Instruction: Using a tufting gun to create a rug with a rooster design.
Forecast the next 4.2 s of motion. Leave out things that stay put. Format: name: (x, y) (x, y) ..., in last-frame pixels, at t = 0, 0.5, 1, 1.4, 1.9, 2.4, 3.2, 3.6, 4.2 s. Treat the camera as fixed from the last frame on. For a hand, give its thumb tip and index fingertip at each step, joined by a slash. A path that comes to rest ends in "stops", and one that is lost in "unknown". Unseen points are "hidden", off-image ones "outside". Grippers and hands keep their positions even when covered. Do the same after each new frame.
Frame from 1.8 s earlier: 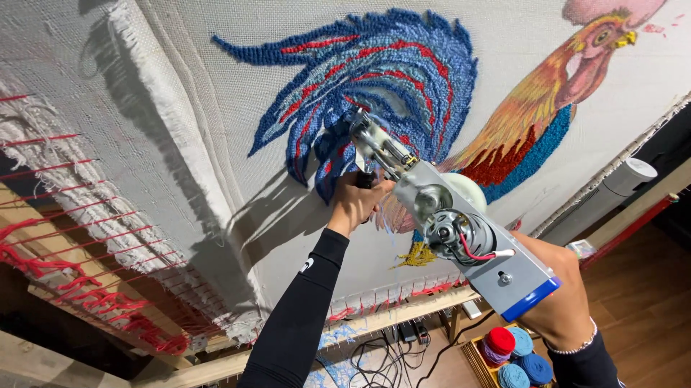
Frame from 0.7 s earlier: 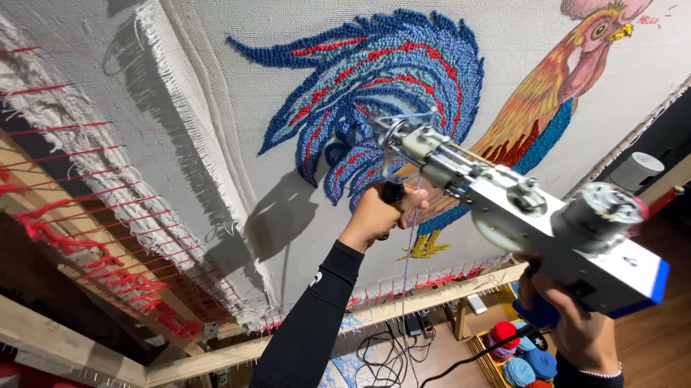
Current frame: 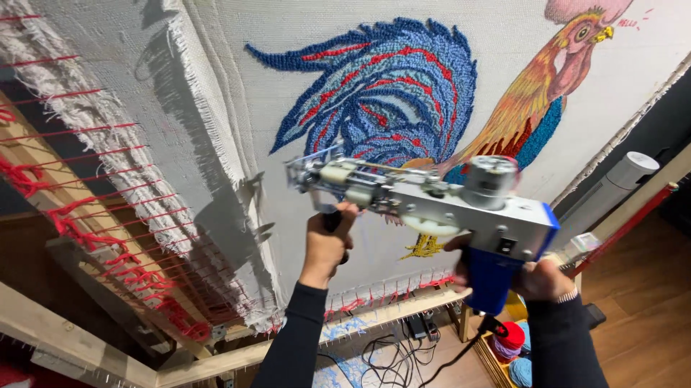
silver and blue tufting gun: (445, 211) (351, 234) (334, 242) (329, 244) (328, 254) (329, 261) (336, 269) (341, 268) (385, 250)
left hand: (353, 210)/(355, 208) (281, 248)/(280, 253) (266, 254)/(265, 260) (265, 258)/(267, 264) (264, 264)/(265, 272) (264, 270)/(266, 281) (270, 277)/(268, 274) (275, 276)/(273, 281) (315, 255)/(309, 255)
right hand: (527, 238)/(466, 230) (374, 137)/(380, 131) (372, 133)/(381, 134) (371, 138)/(376, 134) (369, 138)/(376, 135) (373, 146)/(380, 139) (349, 166)/(363, 131) (358, 176)/(374, 140) (418, 201)/(415, 202)

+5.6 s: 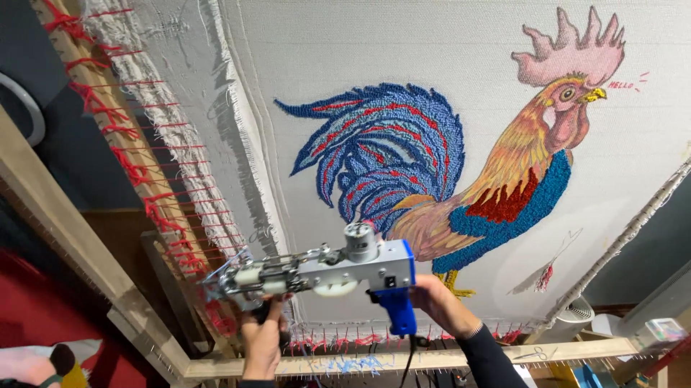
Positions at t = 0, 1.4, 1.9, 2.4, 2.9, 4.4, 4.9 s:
silver and blue tufting gun: (333, 272) (473, 249) (459, 217) (450, 208) (446, 206) (416, 195) (435, 205)
left hand: (278, 299)/(276, 297) (398, 240)/(396, 241) (394, 203)/(390, 203) (392, 195)/(392, 198) (391, 194)/(390, 198) (371, 173)/(371, 180) (385, 187)/(387, 186)
right hand: (437, 271)/(397, 288) (503, 293)/(488, 291) (477, 265)/(462, 261) (462, 249)/(448, 247) (458, 245)/(444, 246) (397, 228)/(400, 243) (421, 246)/(421, 240)

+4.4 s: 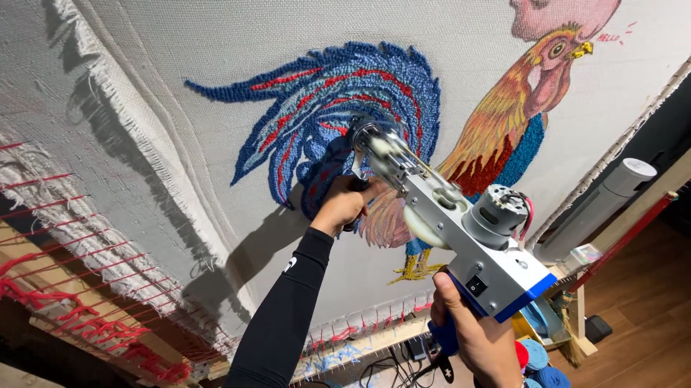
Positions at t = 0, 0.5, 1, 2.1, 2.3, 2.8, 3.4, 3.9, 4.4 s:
silver and blue tufting gun: (451, 221) (481, 237) (515, 248) (538, 260) (560, 267) (508, 248) (503, 238) (479, 233) (448, 223)
left hand: (383, 185)/(380, 192) (404, 206)/(403, 201) (433, 216)/(430, 215) (448, 230)/(444, 231) (451, 236)/(447, 234) (426, 229)/(428, 234) (417, 228)/(422, 231) (413, 209)/(412, 212) (383, 193)/(384, 201)
right hand: (441, 278)/(444, 295) (479, 306)/(469, 289) (526, 324)/(510, 303) (553, 344)/(525, 322) (577, 355)/(539, 325) (529, 324)/(507, 308) (521, 307)/(496, 294) (485, 298)/(470, 290) (437, 279)/(429, 278)

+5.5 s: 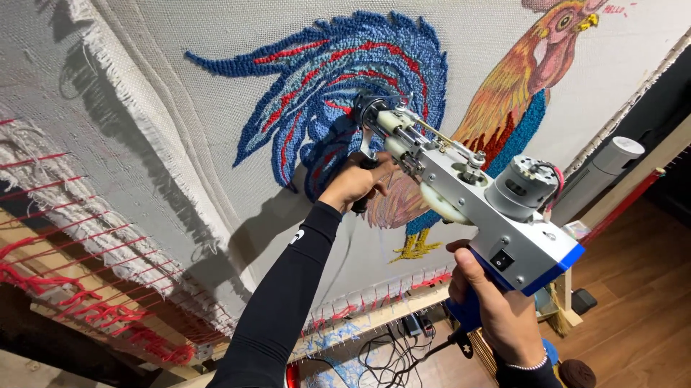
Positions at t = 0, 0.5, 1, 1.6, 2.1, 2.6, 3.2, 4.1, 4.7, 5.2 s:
silver and blue tufting gun: (466, 199) (519, 223) (533, 231) (505, 218) (456, 205) (452, 194) (479, 198) (554, 222) (520, 231) (382, 221)
left hand: (395, 165)/(395, 168) (430, 189)/(428, 192) (435, 197)/(432, 200) (423, 198)/(422, 204) (398, 170)/(396, 176) (389, 161)/(390, 169) (407, 165)/(407, 171) (448, 193)/(453, 193) (414, 238)/(424, 216) (314, 250)/(321, 253)
right hand: (462, 255)/(455, 256) (526, 291)/(506, 276) (545, 300)/(515, 280) (520, 286)/(497, 272) (458, 263)/(464, 243) (451, 249)/(453, 252) (479, 255)/(475, 242) (573, 291)/(541, 262) (567, 297)/(540, 290) (450, 172)/(452, 145)

